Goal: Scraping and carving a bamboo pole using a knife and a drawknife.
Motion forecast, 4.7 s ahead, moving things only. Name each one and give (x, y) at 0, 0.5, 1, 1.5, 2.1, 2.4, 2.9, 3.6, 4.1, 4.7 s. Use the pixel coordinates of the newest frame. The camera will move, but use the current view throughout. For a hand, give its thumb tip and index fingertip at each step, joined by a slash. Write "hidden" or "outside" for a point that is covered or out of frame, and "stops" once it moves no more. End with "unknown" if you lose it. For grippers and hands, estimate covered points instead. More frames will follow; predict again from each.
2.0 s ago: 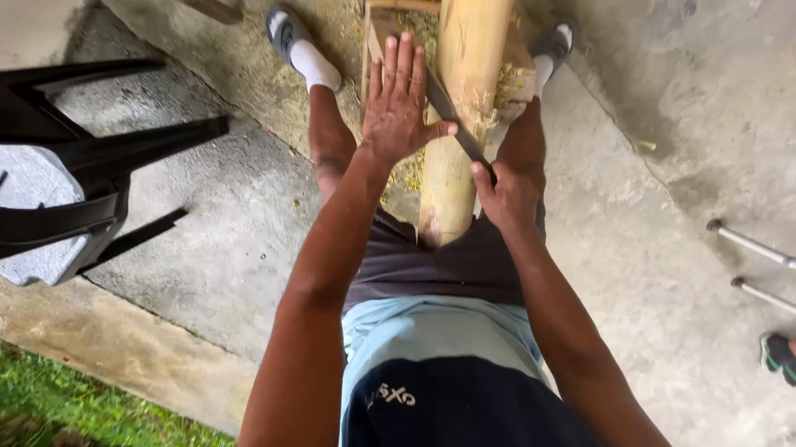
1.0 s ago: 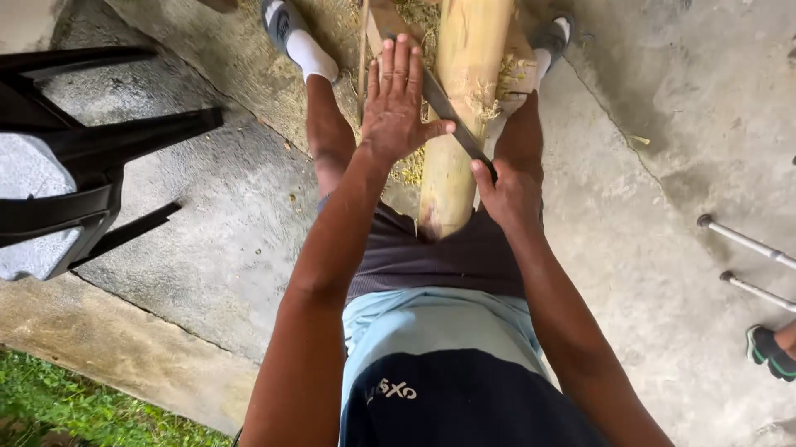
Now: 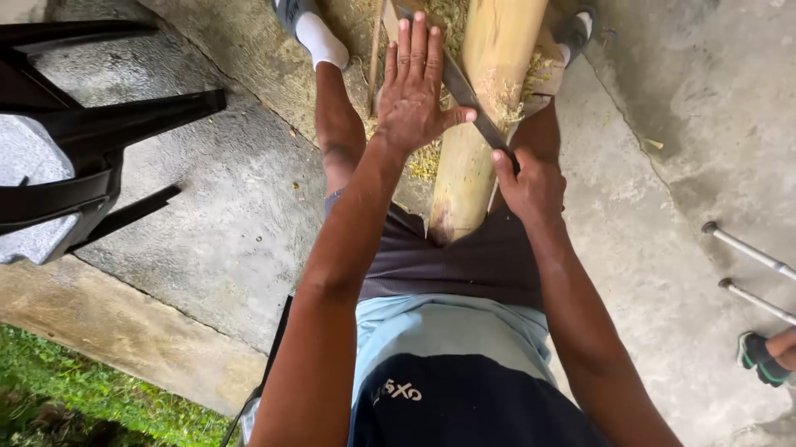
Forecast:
long steel knife: (465, 97) (474, 96) (472, 99) (470, 101) (467, 107) (464, 86) (459, 90) (462, 118) (465, 144) (482, 100)
thick bamboo pole: (484, 99) (484, 99) (484, 99) (484, 99) (484, 99) (484, 99) (484, 99) (484, 99) (484, 99) (510, 85)
left hand: (478, 119)/(430, 29) (482, 119)/(444, 22) (486, 121)/(443, 25) (485, 121)/(434, 36) (482, 133)/(439, 45) (484, 111)/(429, 20) (475, 109)/(414, 32) (479, 138)/(425, 65) (477, 163)/(425, 92) (526, 230)/(519, 182)
right hand: (496, 148)/(515, 161) (498, 149)/(514, 163) (498, 147)/(512, 154) (499, 156)/(519, 169) (500, 159)/(516, 169) (498, 149)/(517, 160) (498, 138)/(520, 148) (501, 172)/(523, 183) (499, 193)/(515, 202) (513, 157)/(530, 153)

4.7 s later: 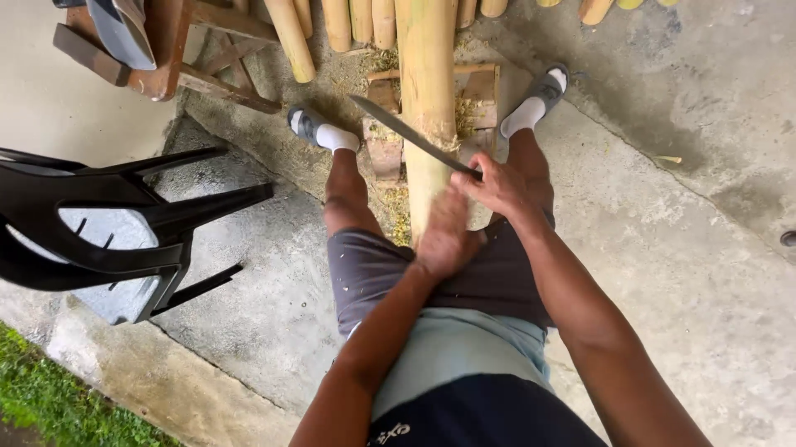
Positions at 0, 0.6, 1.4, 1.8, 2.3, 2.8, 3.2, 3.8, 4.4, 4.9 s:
long steel knife: (417, 139) (386, 58) (375, 121) (381, 115) (384, 110) (383, 84) (383, 81) (407, 69) (402, 89) (374, 116)
thick bamboo pole: (430, 122) (411, 120) (411, 122) (408, 130) (408, 116) (407, 131) (408, 132) (416, 132) (410, 129) (408, 121)
left hand: (487, 236)/(468, 196) (460, 224)/(443, 220) (460, 213)/(443, 215) (460, 218)/(440, 219) (461, 216)/(441, 214) (462, 217)/(441, 217) (467, 216)/(442, 212) (472, 213)/(450, 212) (470, 212)/(446, 208) (468, 212)/(445, 208)
right hand: (453, 176)/(475, 171) (439, 105)/(453, 112) (434, 125)/(451, 132) (439, 132)/(452, 139) (437, 129)/(444, 137) (430, 122)/(443, 130) (432, 105)/(445, 111) (434, 104)/(450, 113) (436, 124)/(447, 134) (431, 125)/(447, 130)

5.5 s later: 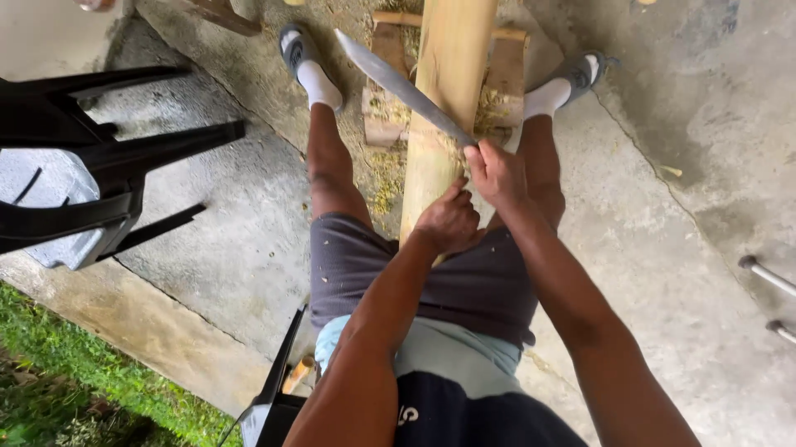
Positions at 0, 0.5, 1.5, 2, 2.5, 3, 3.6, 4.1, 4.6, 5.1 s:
long steel knife: (413, 97) (417, 158) (419, 148) (418, 139) (426, 122) (434, 129) (425, 136) (422, 119) (420, 144) (427, 152)
thick bamboo pole: (445, 109) (440, 140) (437, 129) (439, 121) (437, 119) (446, 118) (445, 120) (446, 120) (446, 122) (467, 105)
left hand: (483, 231)/(459, 218) (471, 247)/(466, 220) (419, 172)/(402, 166) (419, 167)/(400, 160) (419, 164)/(401, 159) (422, 163)/(406, 158) (421, 164)/(406, 158) (422, 165)/(407, 159) (420, 169)/(410, 162) (388, 138)/(406, 145)
right hand: (471, 138)/(483, 149) (468, 200)/(483, 190) (464, 176)/(474, 178) (473, 168)/(480, 162) (477, 156)/(483, 152) (464, 178)/(483, 177) (460, 176)/(475, 177) (465, 165)/(485, 170) (465, 190)/(488, 194) (465, 193)/(494, 200)

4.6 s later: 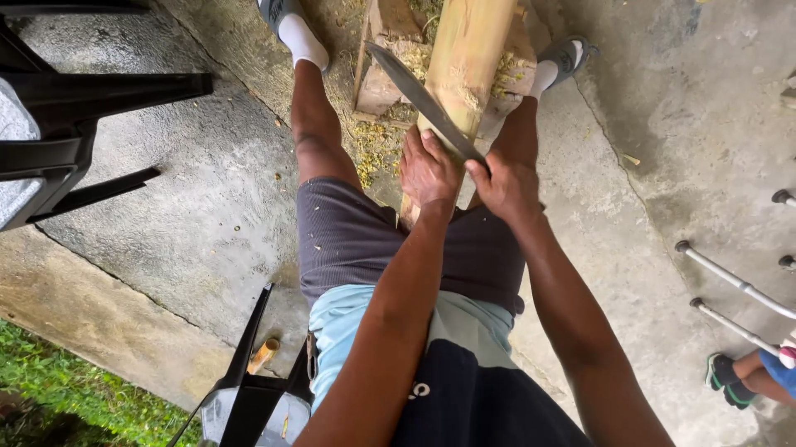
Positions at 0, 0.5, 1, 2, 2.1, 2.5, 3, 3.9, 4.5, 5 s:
long steel knife: (429, 109) (439, 119) (448, 89) (451, 69) (452, 60) (446, 72) (459, 60) (460, 74) (455, 80) (454, 79)
thick bamboo pole: (458, 89) (470, 73) stops
left hand: (429, 136)/(414, 128) (396, 98)/(408, 110) (411, 46)/(427, 66) (425, 17)/(432, 38) (425, 6)/(436, 31) (416, 20)/(428, 39) outside/(438, 28) (436, 24)/(436, 48) (428, 22)/(432, 47) (430, 21)/(431, 43)
right hand: (471, 164)/(492, 170) (476, 165)/(502, 177) (480, 125)/(508, 136) (473, 120)/(493, 132) (473, 128)/(493, 141) stops

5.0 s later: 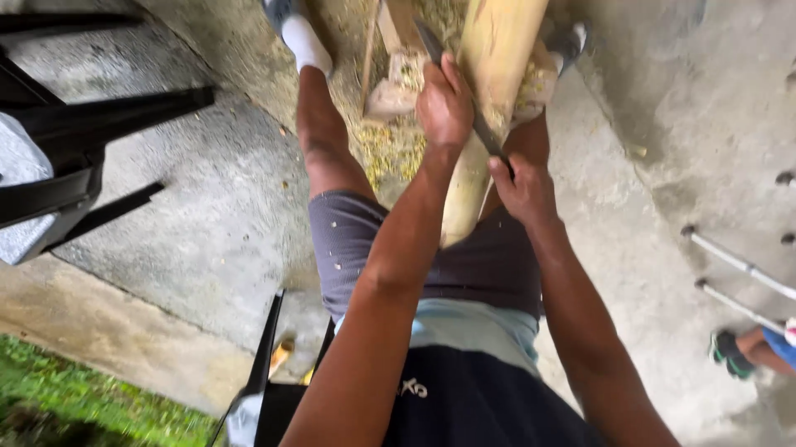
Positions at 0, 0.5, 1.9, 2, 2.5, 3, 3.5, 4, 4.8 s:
thick bamboo pole: (489, 107) (489, 107) (489, 107) (489, 107) (489, 107) (489, 107) (489, 107) (489, 107) (475, 120)
left hand: (450, 56)/(448, 74) (450, 63)/(448, 82) (445, 61)/(445, 83) (444, 64)/(444, 82) (450, 63)/(446, 80) (452, 53)/(449, 71) (437, 54)/(442, 74) (433, 54)/(438, 72) (447, 160)/(429, 159)

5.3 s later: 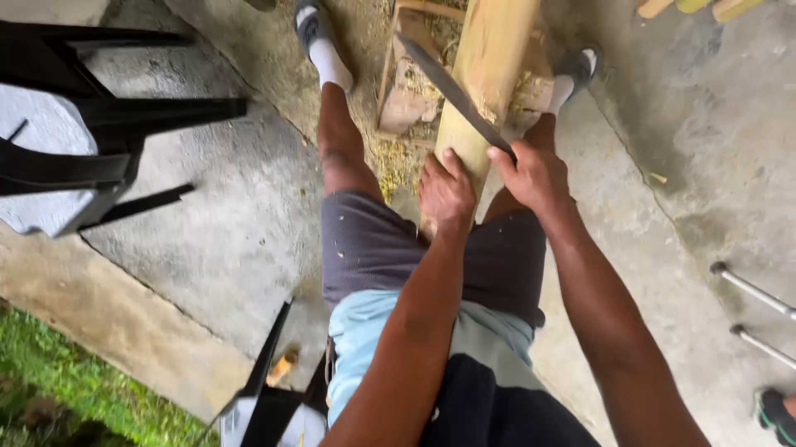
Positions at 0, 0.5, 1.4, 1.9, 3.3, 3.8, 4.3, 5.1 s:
long steel knife: (458, 99) (464, 92) (435, 107) (430, 119) (433, 134) (435, 112) (455, 88) (444, 95)
thick bamboo pole: (479, 102) (483, 92) (479, 94) (480, 92) (483, 96) (485, 92) (480, 94) (481, 84)
left hand: (450, 150)/(429, 152) (450, 140)/(431, 143) (448, 139)/(430, 142) (449, 141)/(430, 141) stops

